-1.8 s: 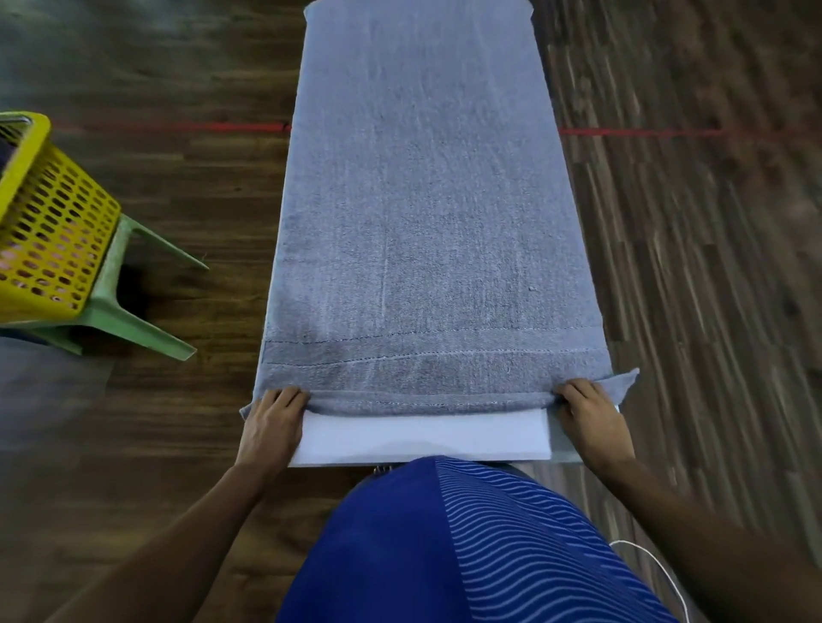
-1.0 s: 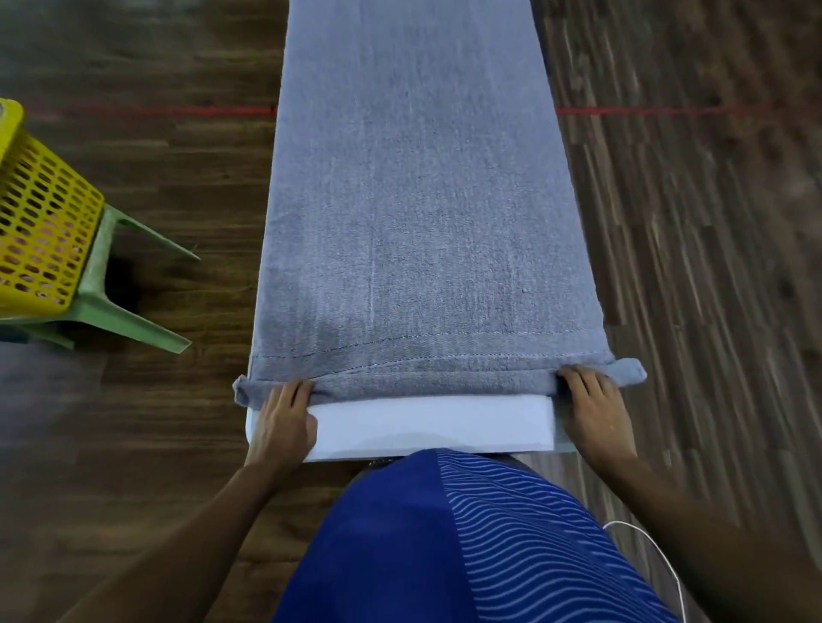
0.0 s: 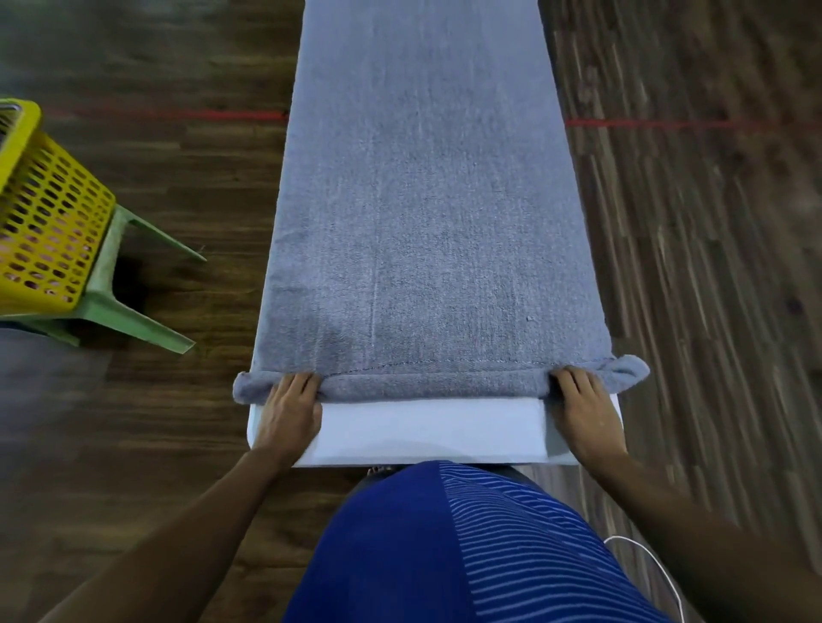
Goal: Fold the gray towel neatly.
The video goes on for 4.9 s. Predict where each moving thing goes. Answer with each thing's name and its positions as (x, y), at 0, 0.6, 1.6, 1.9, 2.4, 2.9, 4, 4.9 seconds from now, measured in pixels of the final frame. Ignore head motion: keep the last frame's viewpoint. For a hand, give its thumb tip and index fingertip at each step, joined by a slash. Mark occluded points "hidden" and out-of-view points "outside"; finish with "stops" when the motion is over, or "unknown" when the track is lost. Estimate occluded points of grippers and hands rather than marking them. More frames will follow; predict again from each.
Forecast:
left hand: (313, 406)/(315, 391) (307, 393)/(314, 376) (310, 412)/(319, 381) (312, 385)/(317, 387) (318, 410)/(323, 376) (320, 374)/(321, 373) (317, 384)/(320, 369) (318, 394)/(322, 370)
right hand: (564, 398)/(558, 378) (563, 389)/(553, 372) (557, 408)/(550, 377) (554, 376)/(550, 373) (562, 402)/(551, 373) (553, 379)/(551, 369) (560, 386)/(553, 365) (550, 390)/(541, 367)

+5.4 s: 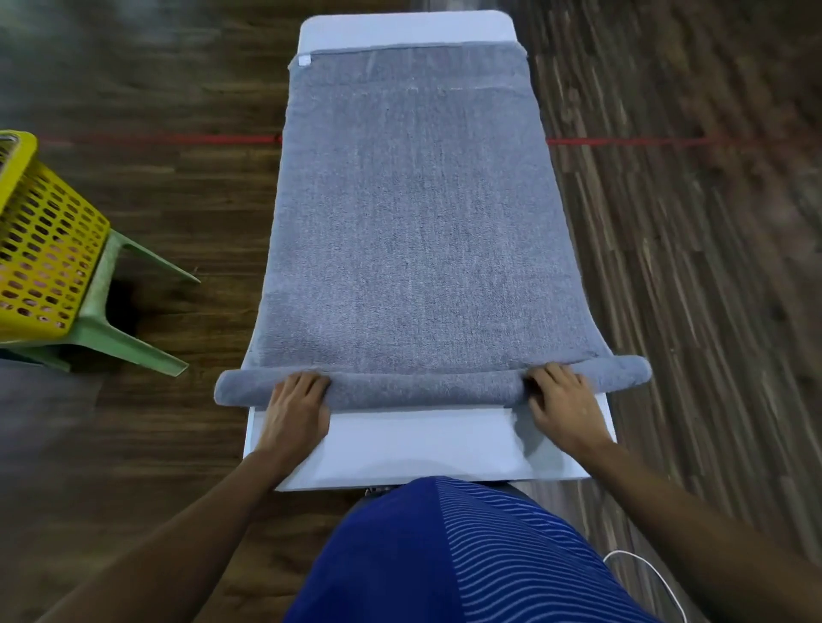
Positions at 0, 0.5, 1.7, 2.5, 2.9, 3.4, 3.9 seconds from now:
gray towel: (419, 238) (420, 246) (418, 252) (420, 270) (418, 259) (421, 277) (421, 290)
left hand: (320, 404)/(323, 383) (310, 381)/(310, 381) (320, 386)/(322, 390) (323, 394)/(322, 394) (318, 403)/(324, 368) (334, 370)/(326, 360) (340, 404)/(336, 396)
right hand: (536, 396)/(533, 381) (532, 369)/(532, 361) (529, 372)/(527, 368) (525, 389)/(518, 371) (523, 387)/(518, 355) (517, 351)/(523, 343) (522, 397)/(514, 380)

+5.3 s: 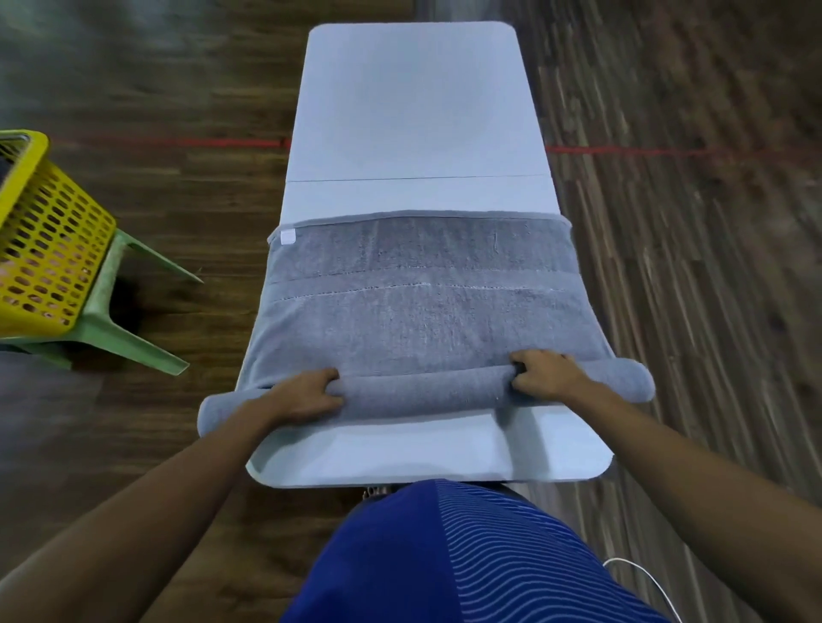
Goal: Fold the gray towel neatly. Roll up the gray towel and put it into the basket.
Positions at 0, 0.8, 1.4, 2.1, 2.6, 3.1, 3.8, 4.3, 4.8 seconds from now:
gray towel: (424, 328) (422, 332) (424, 346) (424, 343) (422, 304) (434, 258) (436, 301) (437, 319) (395, 331)
left hand: (340, 401)/(337, 396) (337, 370)/(331, 350) (335, 363)/(328, 352) (351, 365)/(340, 340) (342, 314)/(329, 291) (369, 292)/(345, 293) (430, 312)/(400, 314) (365, 363)/(347, 344) (313, 375)/(299, 355)
right hand: (521, 381)/(515, 372) (505, 354)/(512, 333) (516, 353)/(520, 336) (497, 358)/(508, 331) (502, 317)/(513, 281) (485, 277)/(507, 277) (444, 303)/(477, 311) (405, 334)/(476, 296) (383, 333)/(413, 296)

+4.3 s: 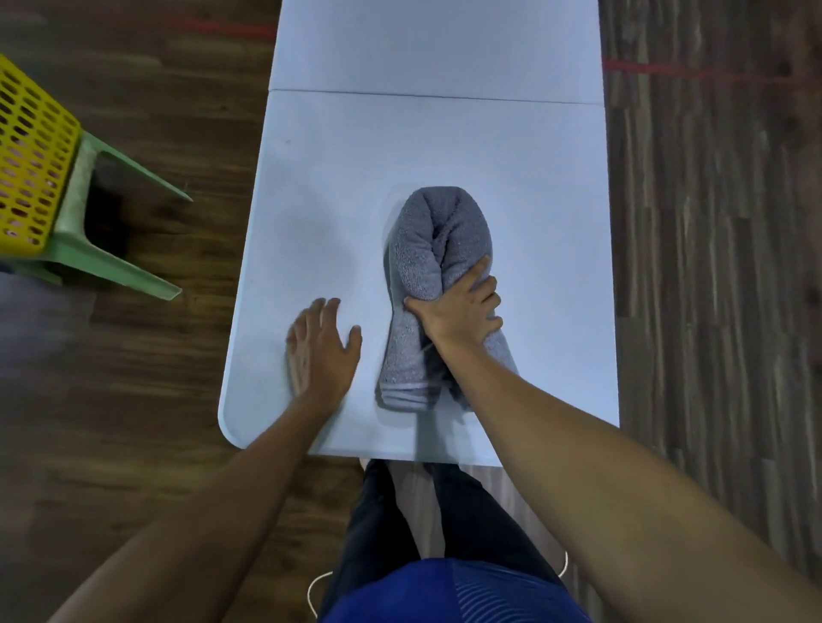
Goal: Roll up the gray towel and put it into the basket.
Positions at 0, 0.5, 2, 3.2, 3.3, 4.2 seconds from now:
gray towel: (439, 285) (348, 310) outside outside outside outside
left hand: (353, 329)/(334, 304) (292, 340)/(277, 316) outside outside stops
right hand: (401, 300)/(490, 261) (374, 302)/(413, 257) outside outside outside outside

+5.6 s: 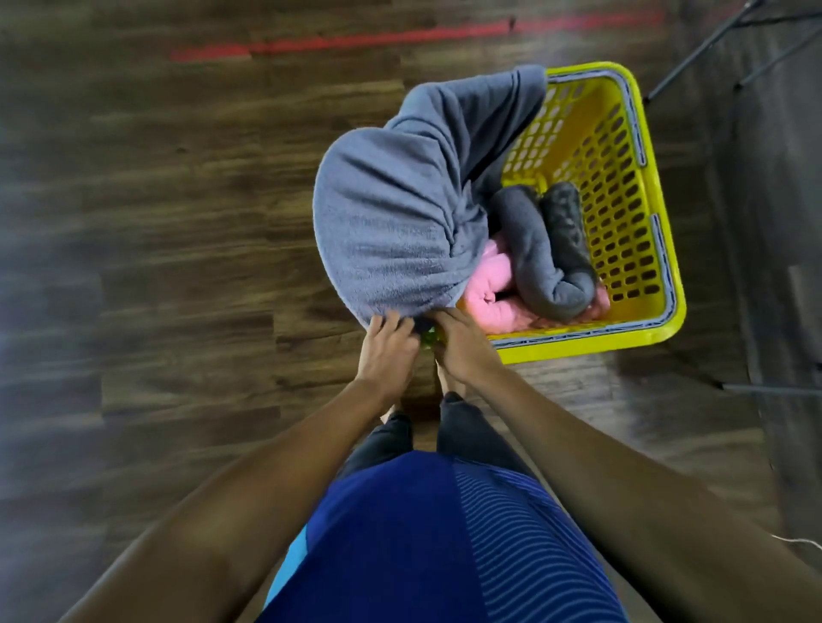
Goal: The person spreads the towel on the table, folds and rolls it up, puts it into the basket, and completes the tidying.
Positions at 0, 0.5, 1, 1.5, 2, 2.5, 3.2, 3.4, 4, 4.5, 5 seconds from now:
gray towel: (417, 199) (415, 199) (416, 190) (417, 183) (421, 190) (414, 170) (431, 182) (436, 202) (451, 206) (434, 199) (410, 171)
left hand: (408, 351)/(413, 337) (375, 307)/(384, 306) (376, 261)/(385, 259) (436, 237)/(436, 233) (391, 219)/(405, 234) (444, 205)/(440, 179) (445, 199)/(417, 146) (423, 141)/(439, 157) (463, 81)/(463, 97) (457, 9)/(467, 23) outside
right hand: (440, 348)/(424, 317) (428, 297)/(427, 293) (422, 281)/(445, 286) (473, 228)/(455, 231) (492, 229)/(492, 241) (467, 176)/(452, 178) (482, 125)/(476, 133) (476, 108)/(468, 102) (497, 20)/(486, 5) outside/(465, 4) outside

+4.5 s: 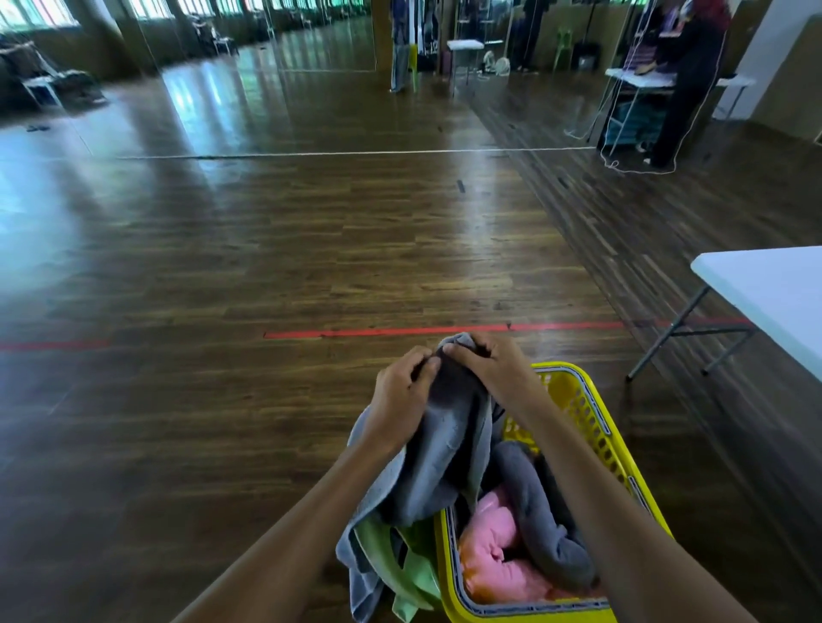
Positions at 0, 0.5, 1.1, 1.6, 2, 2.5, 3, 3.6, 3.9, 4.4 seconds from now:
gray towel: (430, 450) (414, 429) (412, 402) (400, 377) (393, 372) (408, 379) (393, 370) (387, 370) (396, 353) (415, 347)
left hand: (436, 360)/(442, 365) (408, 304)/(418, 318) (411, 301)/(421, 317) (341, 272)/(349, 294) (342, 272)/(347, 294) (406, 277)/(422, 290) (345, 257)/(356, 270) (352, 244)/(361, 259) (348, 252)/(360, 263) (383, 255)/(400, 260)
right hand: (443, 347)/(441, 357) (423, 324)/(430, 345) (410, 295)/(428, 325) (421, 310)/(416, 328) (427, 293)/(436, 313) (406, 286)/(388, 288) (457, 323)/(446, 314) (396, 332)/(391, 334) (422, 278)/(419, 293) (402, 264)/(408, 279)

